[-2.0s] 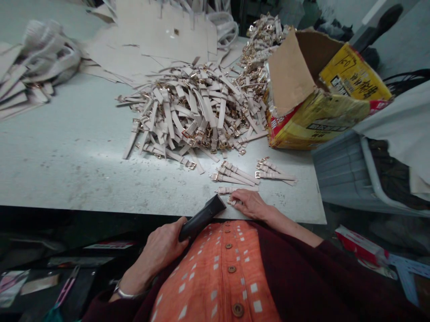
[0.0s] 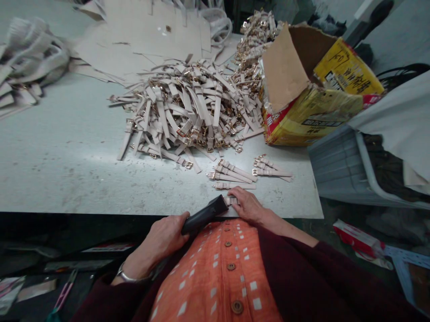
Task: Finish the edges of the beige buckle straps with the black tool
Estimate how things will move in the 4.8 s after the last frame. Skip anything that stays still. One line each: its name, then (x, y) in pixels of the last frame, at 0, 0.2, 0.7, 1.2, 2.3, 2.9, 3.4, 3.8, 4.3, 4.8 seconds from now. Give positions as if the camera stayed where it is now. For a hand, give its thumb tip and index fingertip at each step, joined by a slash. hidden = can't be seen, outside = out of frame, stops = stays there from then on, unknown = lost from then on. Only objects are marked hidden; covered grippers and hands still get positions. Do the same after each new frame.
black handheld tool: (204, 215) (205, 214) (202, 216) (216, 212) (213, 201) (220, 205) (207, 207) (207, 209) (220, 210) (214, 212)
beige buckle strap: (231, 200) (231, 201) (232, 200) (242, 200) (241, 199) (246, 201) (233, 199) (234, 199) (239, 201) (239, 204)
left hand: (185, 234)/(189, 223) (184, 232)/(189, 221) (183, 234)/(186, 223) (194, 227)/(198, 218) (196, 217)/(195, 211) (200, 219)/(202, 212) (188, 225)/(190, 216) (188, 227)/(190, 220) (202, 222)/(203, 216) (196, 226)/(198, 217)
right hand: (235, 205)/(227, 197) (235, 204)/(231, 199) (237, 205)/(233, 199) (242, 205)/(236, 189) (247, 206)/(240, 185) (245, 206)/(240, 186) (234, 200)/(233, 201) (237, 196)/(236, 199) (238, 194)/(237, 197) (242, 209)/(236, 199)

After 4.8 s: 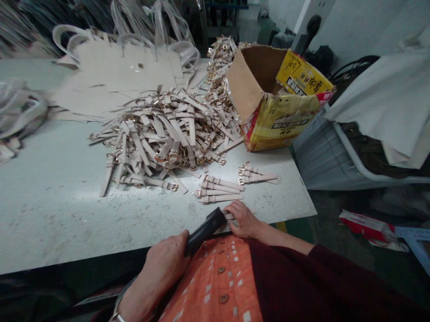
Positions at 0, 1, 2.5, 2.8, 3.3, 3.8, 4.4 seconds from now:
black handheld tool: (204, 232) (185, 235) (187, 232) (181, 236) (186, 237) (191, 234) (192, 233)
beige buckle strap: (230, 217) (251, 181) stops
beige buckle strap: (221, 198) (215, 199) (220, 214) (215, 215) (212, 218) (218, 217) (218, 217)
left hand: (186, 251)/(188, 240) (168, 263)/(169, 252) (168, 258)/(172, 245) (161, 264)/(165, 250) (164, 264)/(168, 251) (168, 257)/(174, 246) (170, 257)/(175, 245)
right hand: (233, 222)/(225, 214) (218, 204)/(214, 198) (221, 217)/(219, 213) (215, 219)/(211, 215) (218, 219)/(207, 218) (218, 219)/(219, 217) (216, 218)/(219, 219)

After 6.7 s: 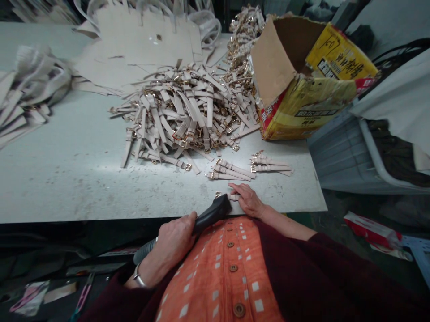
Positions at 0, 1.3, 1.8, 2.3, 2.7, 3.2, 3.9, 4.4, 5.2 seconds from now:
black handheld tool: (210, 215) (197, 208) (194, 209) (196, 213) (193, 218) (197, 211) (210, 207) (211, 207) (194, 208)
beige buckle strap: (233, 197) (265, 169) (270, 168) stops
beige buckle strap: (226, 176) (226, 176) (220, 175) (227, 188) (214, 191) (225, 199) (234, 196) (234, 196) (225, 194)
left hand: (192, 232)/(195, 226) (181, 228)/(183, 220) (179, 230)/(181, 221) (179, 236)/(181, 224) (178, 240)/(180, 231) (180, 231)/(184, 220) (190, 224)/(193, 216) (190, 224)/(194, 215) (178, 228)/(181, 222)
right hand: (241, 200)/(229, 186) (269, 157)/(267, 154) (218, 183)/(215, 176) (227, 192)/(220, 187) (219, 196)/(208, 187) (225, 202)/(220, 196) (233, 200)/(222, 182) (236, 200)/(223, 182) (225, 198)/(224, 193)

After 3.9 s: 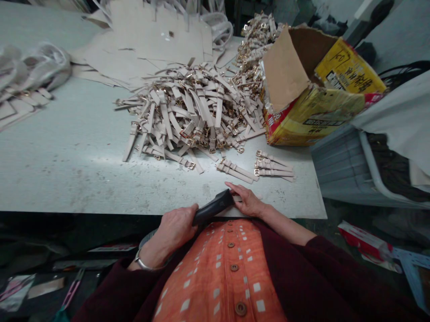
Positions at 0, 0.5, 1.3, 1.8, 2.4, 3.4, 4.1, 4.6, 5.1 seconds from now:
black handheld tool: (212, 207) (213, 208) (197, 207) (200, 210) (197, 203) (209, 216) (208, 216) (210, 216) (212, 216)
beige buckle strap: (236, 198) (237, 198) (228, 196) (228, 196) (233, 194) (236, 203) (235, 203) (237, 204) (242, 203)
left hand: (192, 224)/(195, 216) (192, 224)/(196, 215) (180, 227)/(182, 221) (181, 230)/(184, 222) (181, 223)/(182, 217) (193, 233)/(195, 222) (188, 236)/(192, 222) (191, 235)/(194, 222) (192, 236)/(195, 225)
right hand: (236, 202)/(227, 184) (239, 202)/(228, 183) (228, 199)/(227, 195) (227, 200)/(224, 195) (234, 197)/(230, 193) (235, 207)/(233, 204) (236, 206)/(233, 203) (234, 206)/(235, 207) (239, 193)/(240, 198)

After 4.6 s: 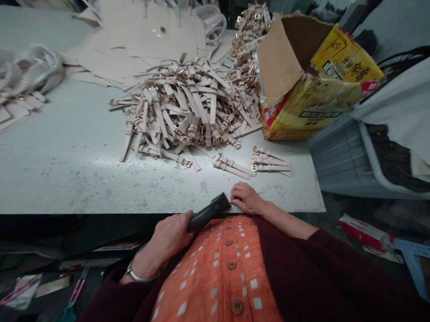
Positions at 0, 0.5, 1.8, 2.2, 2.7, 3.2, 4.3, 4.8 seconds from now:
black handheld tool: (208, 213) (210, 213) (218, 204) (204, 207) (203, 208) (198, 210) (201, 207) (200, 207)
beige buckle strap: (234, 200) (239, 199) (242, 195) (264, 168) (271, 168) stops
beige buckle strap: (232, 169) (232, 169) (232, 169) (232, 169) (227, 168) (229, 186) (227, 193) (228, 191)
left hand: (189, 231)/(192, 219) (190, 233)/(193, 222) (207, 221)/(202, 216) (189, 227)/(190, 220) (188, 229)/(189, 221) (181, 233)/(185, 224) (182, 226)/(185, 217) (182, 227)/(185, 219)
right hand: (231, 202)/(233, 203) (235, 189)/(237, 194) (238, 202)/(234, 188) (265, 171)/(264, 163) (225, 175)/(225, 168) (236, 191)/(228, 185) (226, 195)/(224, 192) (227, 195)/(226, 191)

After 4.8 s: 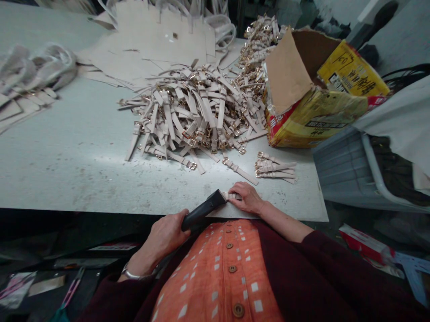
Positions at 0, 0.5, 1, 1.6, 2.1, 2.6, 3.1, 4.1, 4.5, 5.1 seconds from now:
black handheld tool: (203, 210) (193, 216) (200, 212) (205, 208) (208, 205) (206, 206) (206, 205) (221, 202) (218, 203) (207, 200)
beige buckle strap: (232, 196) (224, 199) (230, 197) (229, 195) (232, 192) (230, 192) (232, 194) (243, 196) (242, 195) (238, 195)
left hand: (184, 230)/(187, 222) (175, 238)/(179, 226) (180, 231)/(183, 221) (182, 225)/(187, 218) (188, 221)/(191, 214) (186, 223)/(189, 215) (186, 222)/(189, 213) (201, 216)/(204, 209) (196, 219)/(200, 211) (189, 218)/(191, 208)
right hand: (230, 200)/(229, 195) (222, 204)/(212, 200) (234, 200)/(228, 197) (231, 197)/(226, 195) (232, 192)/(231, 193) (234, 191)/(230, 192) (231, 183)/(229, 183) (244, 199)/(236, 184) (245, 200)/(236, 184) (239, 202)/(235, 187)

